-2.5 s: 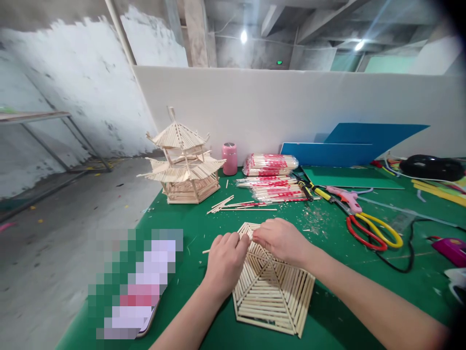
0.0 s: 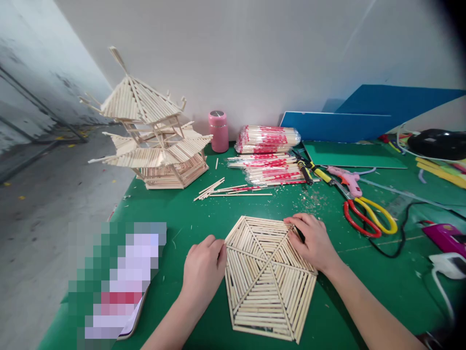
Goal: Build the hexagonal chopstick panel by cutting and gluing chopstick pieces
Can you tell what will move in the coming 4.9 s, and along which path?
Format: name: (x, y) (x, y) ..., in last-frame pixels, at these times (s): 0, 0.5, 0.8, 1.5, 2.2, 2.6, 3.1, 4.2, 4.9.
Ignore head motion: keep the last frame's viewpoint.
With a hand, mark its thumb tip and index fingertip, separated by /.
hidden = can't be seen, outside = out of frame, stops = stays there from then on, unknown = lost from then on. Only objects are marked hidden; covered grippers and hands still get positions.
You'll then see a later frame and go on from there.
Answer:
bare wooden chopstick: (223, 244) (224, 245) (225, 248) (225, 249) (223, 252) stops
left hand: (222, 244)/(225, 250) (223, 247)/(225, 254) (225, 249)/(227, 256) (224, 252)/(227, 252) (223, 254)/(227, 253) (223, 253)/(227, 256) (224, 256)/(227, 257) (221, 256)/(225, 265) (223, 256)/(225, 263)
right hand: (291, 233)/(284, 223) (285, 230)/(278, 223) (283, 228)/(277, 222) (248, 223)/(241, 220) stops

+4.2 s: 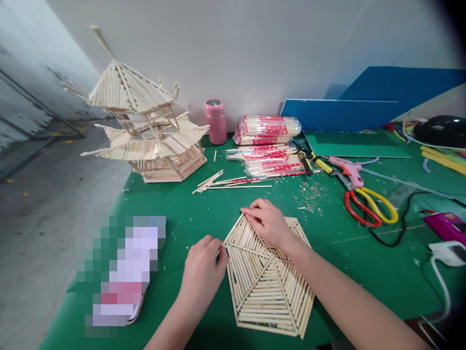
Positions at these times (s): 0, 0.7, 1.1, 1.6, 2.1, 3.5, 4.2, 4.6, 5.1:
right hand: (248, 215)/(240, 212) (248, 215)/(240, 211) (249, 215)/(239, 211) (252, 213)/(242, 211) (252, 213)/(243, 211) (326, 181)/(321, 172) (355, 177)/(361, 172) (274, 208)/(267, 199) (250, 213)/(242, 213)

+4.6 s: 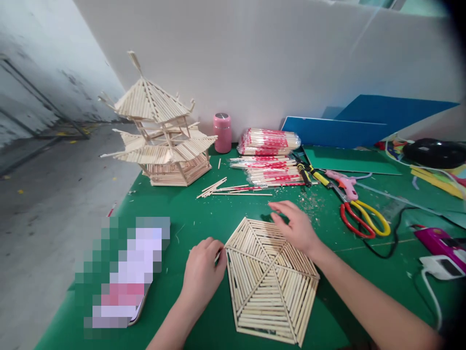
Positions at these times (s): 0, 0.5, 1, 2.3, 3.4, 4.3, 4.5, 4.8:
right hand: (275, 215)/(268, 206) (251, 219)/(244, 218) stops

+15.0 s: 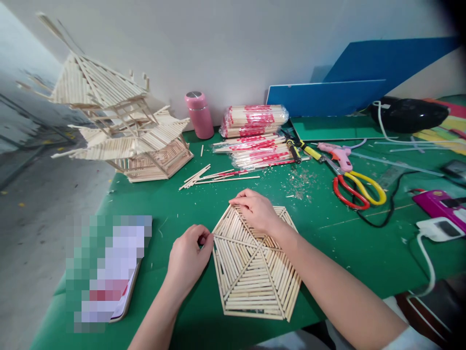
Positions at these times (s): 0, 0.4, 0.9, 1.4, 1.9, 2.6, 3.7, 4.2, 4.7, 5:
bare wooden chopstick: (212, 233) (211, 233) (211, 234) (211, 234) (210, 234) (210, 233) (195, 227) (198, 228) stops
yellow and black cutting shears: (300, 148) (300, 148) (300, 148) (300, 148) (300, 148) (300, 148) (300, 148) (292, 146) (318, 142) (351, 133)
left hand: (209, 237)/(208, 244) (210, 236)/(208, 245) (210, 236)/(209, 245) (210, 236)/(208, 244) (210, 236)/(208, 244) (210, 235)/(208, 244) (195, 217)/(197, 224) (199, 219)/(201, 228) (202, 218)/(204, 226) (203, 218)/(205, 225)
right hand: (241, 204)/(229, 205) (242, 203)/(229, 203) (241, 204)/(229, 205) (241, 204)/(229, 206) (242, 203)/(230, 206) (242, 204)/(228, 204) (354, 183)/(352, 179) (289, 155)/(292, 151) (324, 151)/(319, 154) (388, 169)/(353, 157)

